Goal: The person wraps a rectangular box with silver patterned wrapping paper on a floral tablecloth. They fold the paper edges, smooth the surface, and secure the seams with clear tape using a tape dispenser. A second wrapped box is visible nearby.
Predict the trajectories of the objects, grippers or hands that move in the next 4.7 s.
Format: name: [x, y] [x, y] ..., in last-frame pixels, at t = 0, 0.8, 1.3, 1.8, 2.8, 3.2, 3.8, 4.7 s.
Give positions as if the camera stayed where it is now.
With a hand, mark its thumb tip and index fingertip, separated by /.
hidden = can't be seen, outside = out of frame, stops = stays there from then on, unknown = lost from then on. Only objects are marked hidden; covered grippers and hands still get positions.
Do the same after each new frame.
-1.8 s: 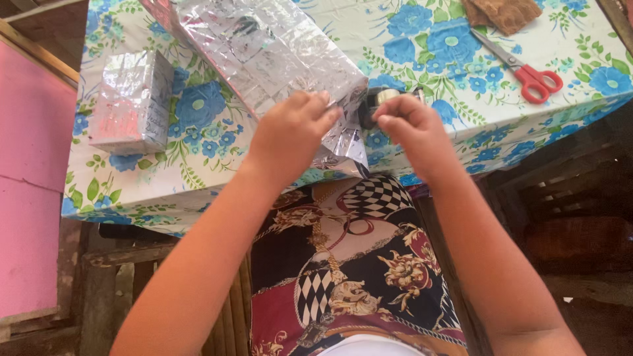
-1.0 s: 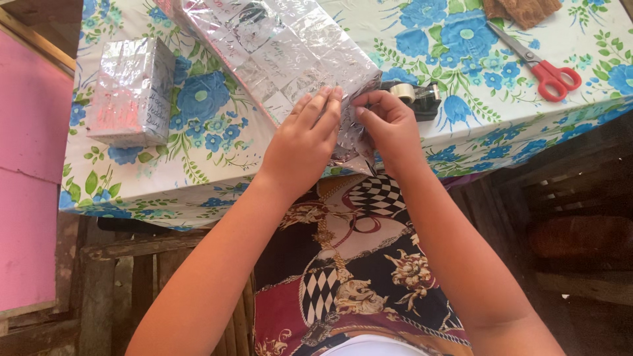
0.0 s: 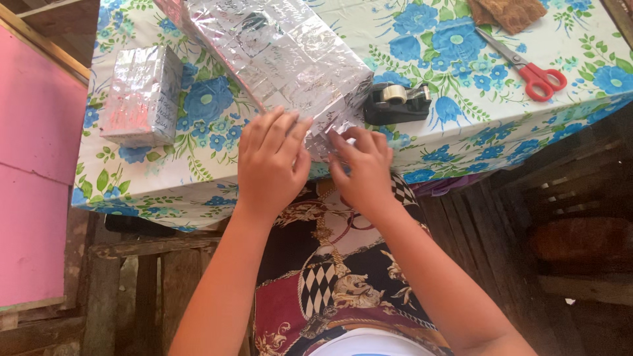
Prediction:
left hand: [299, 144]/[307, 118] [292, 143]/[296, 135] [294, 143]/[296, 137] [293, 145]/[306, 134] [293, 140]/[287, 140] [296, 147]/[291, 144] [292, 137]/[281, 138] [290, 144]/[299, 133]
right hand: [334, 160]/[330, 137] [349, 169]/[342, 154] [345, 172]/[339, 159] [333, 163]/[324, 145] [320, 166]/[303, 137] [320, 166]/[300, 139] [328, 168]/[302, 142] [428, 94]/[435, 95]

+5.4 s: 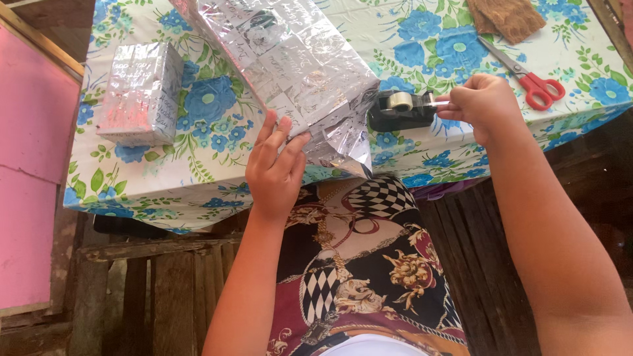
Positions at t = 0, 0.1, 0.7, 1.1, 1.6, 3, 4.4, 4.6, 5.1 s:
large box in silver wrapping paper: [285, 57] [285, 56] [288, 56] [283, 57] [284, 58] [289, 60] [294, 64] [296, 65] [284, 57]
left hand: [297, 146]/[308, 136] [297, 148]/[308, 136] [296, 146]/[307, 135] [294, 146]/[305, 137] [291, 145]/[323, 125] [291, 142]/[322, 123] [299, 142]/[320, 123] [298, 141]/[319, 122] [287, 143]/[328, 120]
right hand: [452, 92]/[456, 94] [454, 92]/[456, 95] [440, 99]/[445, 106] [439, 103]/[444, 106] [438, 103]/[441, 107] [369, 118]/[369, 122] [340, 123]/[338, 129] [336, 118]/[329, 127] [378, 137]/[386, 133]

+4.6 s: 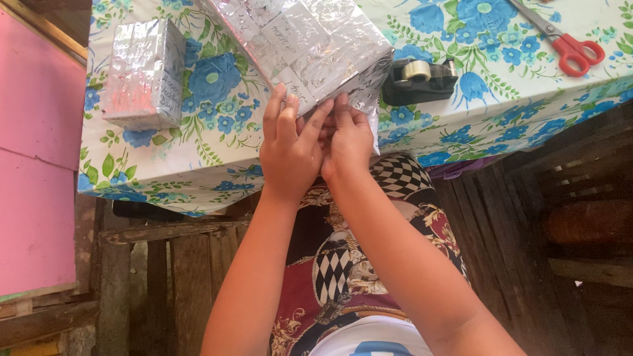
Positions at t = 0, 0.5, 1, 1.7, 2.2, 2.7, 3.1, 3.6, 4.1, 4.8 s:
large box in silver wrapping paper: [302, 40] [289, 30] [285, 30] [288, 32] [295, 34] [293, 34] [299, 35] [300, 39] stops
left hand: [306, 122]/[328, 101] [294, 124]/[337, 99] [293, 124]/[335, 101] [295, 124]/[333, 101] [300, 125]/[321, 104] [296, 129]/[314, 106] [301, 118]/[299, 103] [308, 133]/[316, 118] [309, 134]/[314, 119] [312, 132]/[310, 121]
right hand: [345, 97]/[338, 107] [390, 117]/[398, 112] [436, 64]/[432, 71] [453, 62]/[456, 64] [463, 65]/[460, 71] [463, 64]/[463, 63] [445, 95]/[445, 88] [341, 126]/[347, 116] [335, 119]/[359, 91] [329, 115]/[350, 104]

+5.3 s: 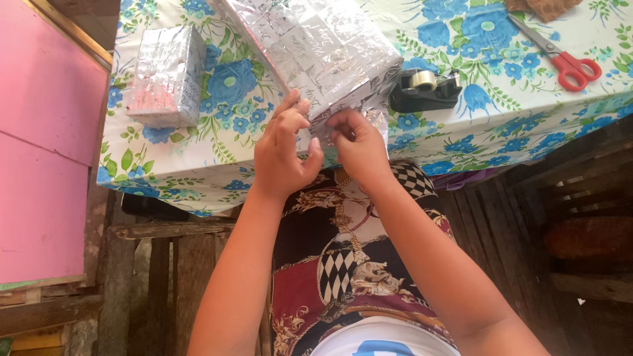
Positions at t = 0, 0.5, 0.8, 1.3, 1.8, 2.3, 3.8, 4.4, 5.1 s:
large box in silver wrapping paper: [314, 44] [298, 40] [301, 34] [301, 34] [301, 34] [301, 34] [308, 50] [306, 47] [305, 43]
left hand: [311, 137]/[304, 122] [295, 129]/[294, 119] [344, 130]/[343, 104] [388, 103]/[382, 78] [378, 86]/[380, 77] [378, 87]/[380, 78] [306, 128]/[291, 100] [319, 160]/[318, 147] [340, 138]/[343, 125]
right hand: [333, 133]/[329, 126] [461, 82]/[460, 78] [457, 72]/[444, 68] [432, 72]/[437, 72] [441, 68]/[449, 66] [452, 78]/[456, 80] [316, 119]/[338, 112] [407, 144]/[402, 125] [380, 125]/[369, 122]

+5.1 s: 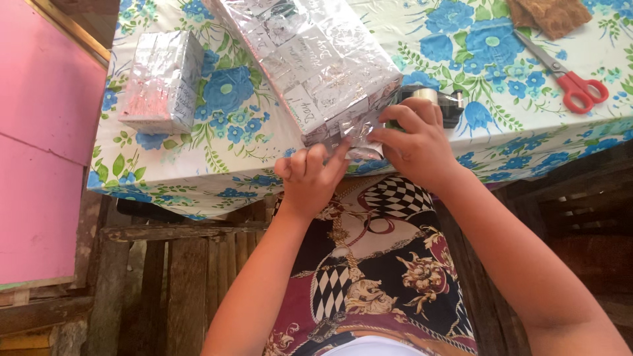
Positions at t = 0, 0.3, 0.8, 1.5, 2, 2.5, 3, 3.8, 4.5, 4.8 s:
black tape dispenser: [433, 104] [433, 104] [433, 104] [433, 104] [433, 104] [433, 104] [433, 104] [437, 128] [440, 129] [434, 131]
left hand: [342, 153]/[346, 140] [335, 141]/[333, 133] [349, 127]/[330, 107] [346, 102]/[342, 102] [346, 104]/[345, 94] [351, 101]/[340, 105] [381, 109]/[355, 107] [361, 106]/[352, 90] [363, 119]/[352, 89] [355, 123]/[349, 88]
right hand: [384, 141]/[372, 138] [374, 126]/[376, 115] [362, 115]/[368, 109] [388, 101]/[391, 74] [396, 97]/[392, 75] [454, 86]/[449, 74] [466, 95]/[454, 92] [446, 108]/[448, 111] [448, 110]/[449, 115] [449, 109]/[451, 117]

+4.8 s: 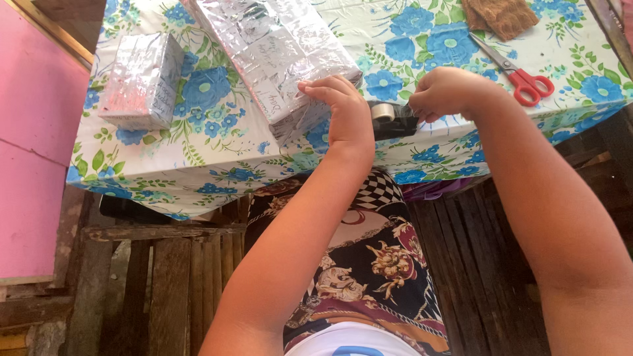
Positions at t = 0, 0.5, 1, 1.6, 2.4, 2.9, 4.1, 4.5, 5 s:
black tape dispenser: [391, 120] [385, 114] [385, 114] [385, 114] [385, 106] [392, 102] [381, 102] [393, 103] [384, 112]
left hand: [324, 116]/[315, 83] [323, 110]/[314, 83] [329, 111]/[316, 86] [312, 107]/[307, 101] [304, 103]/[300, 100] [289, 98]/[285, 100] [289, 98]/[285, 101] [294, 103]/[312, 91] [311, 122]/[358, 104]
right hand: [412, 103]/[416, 112] [430, 97]/[435, 106] [441, 101]/[438, 104] [379, 134]/[383, 125] [355, 144]/[347, 131] [341, 125]/[339, 119] [357, 103]/[370, 99] [417, 98]/[418, 77] [407, 110]/[406, 96]

